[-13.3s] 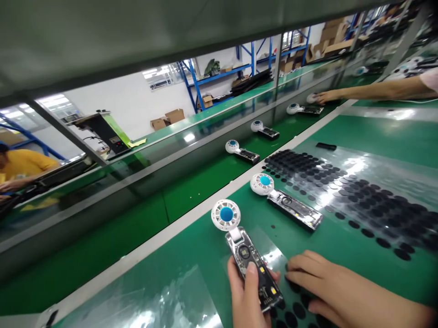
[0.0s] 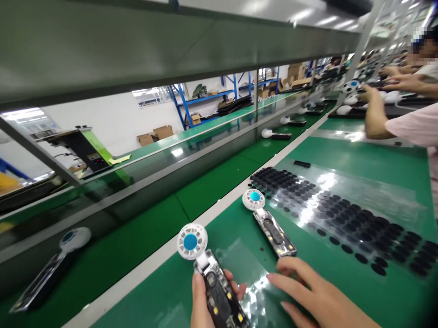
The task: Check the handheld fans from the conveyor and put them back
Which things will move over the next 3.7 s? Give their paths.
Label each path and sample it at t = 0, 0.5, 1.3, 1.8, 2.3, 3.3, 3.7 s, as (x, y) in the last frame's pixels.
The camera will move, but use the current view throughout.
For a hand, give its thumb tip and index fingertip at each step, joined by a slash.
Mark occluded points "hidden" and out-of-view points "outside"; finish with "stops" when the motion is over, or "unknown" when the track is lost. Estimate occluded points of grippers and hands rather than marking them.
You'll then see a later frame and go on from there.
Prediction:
white and black handheld fan: (211, 278) (222, 287) (223, 287) (219, 286) (219, 286) (222, 286) (224, 279)
left hand: (196, 271)/(220, 277) (204, 271)/(208, 264) (206, 273)/(211, 265) (205, 271)/(210, 262) (206, 273)/(208, 264) (215, 276)/(211, 266) (223, 266)/(213, 258)
right hand: (286, 298)/(264, 281) outside (255, 312)/(260, 323) (229, 271)/(231, 285) (230, 272)/(229, 285) (232, 283)/(219, 269) (273, 229)/(268, 211)

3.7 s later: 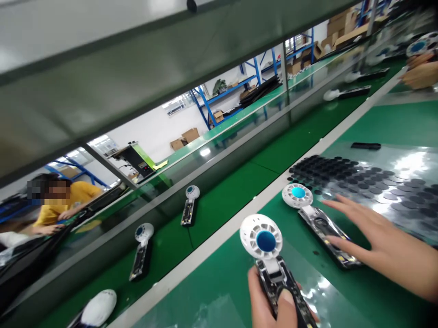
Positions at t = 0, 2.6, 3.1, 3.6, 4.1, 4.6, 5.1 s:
white and black handheld fan: (319, 223) (237, 265) (250, 239) (259, 243) stops
left hand: (272, 263)/(259, 253) (236, 269)/(240, 260) (242, 241)/(246, 235) (244, 243)/(244, 235) (247, 244)/(244, 237) (243, 242)/(243, 237) (244, 241)/(243, 237)

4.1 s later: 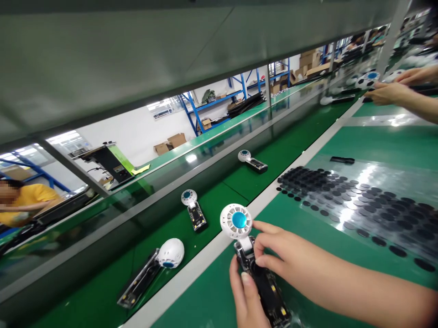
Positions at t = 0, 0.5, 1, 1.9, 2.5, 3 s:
white and black handheld fan: (253, 264) (252, 263) (251, 264) (249, 264) (254, 180) (261, 161)
white and black handheld fan: (194, 210) (194, 210) (194, 210) (194, 210) (194, 210) (234, 179)
left hand: (240, 269)/(233, 256) (234, 265)/(233, 256) (236, 265)/(233, 257) (234, 263)/(234, 258) (237, 264)/(235, 253) (240, 264)/(246, 255)
right hand: (261, 258)/(260, 266) (259, 257)/(258, 266) (258, 256)/(258, 266) (259, 257)/(254, 259) (250, 178)/(249, 174) (240, 185)/(240, 176)

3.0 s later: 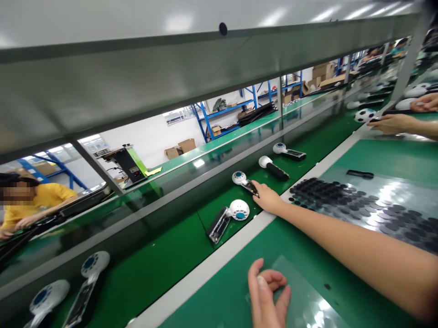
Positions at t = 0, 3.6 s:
white and black handheld fan: (246, 185) (233, 191)
left hand: (253, 268)/(257, 261) (239, 266)/(243, 254)

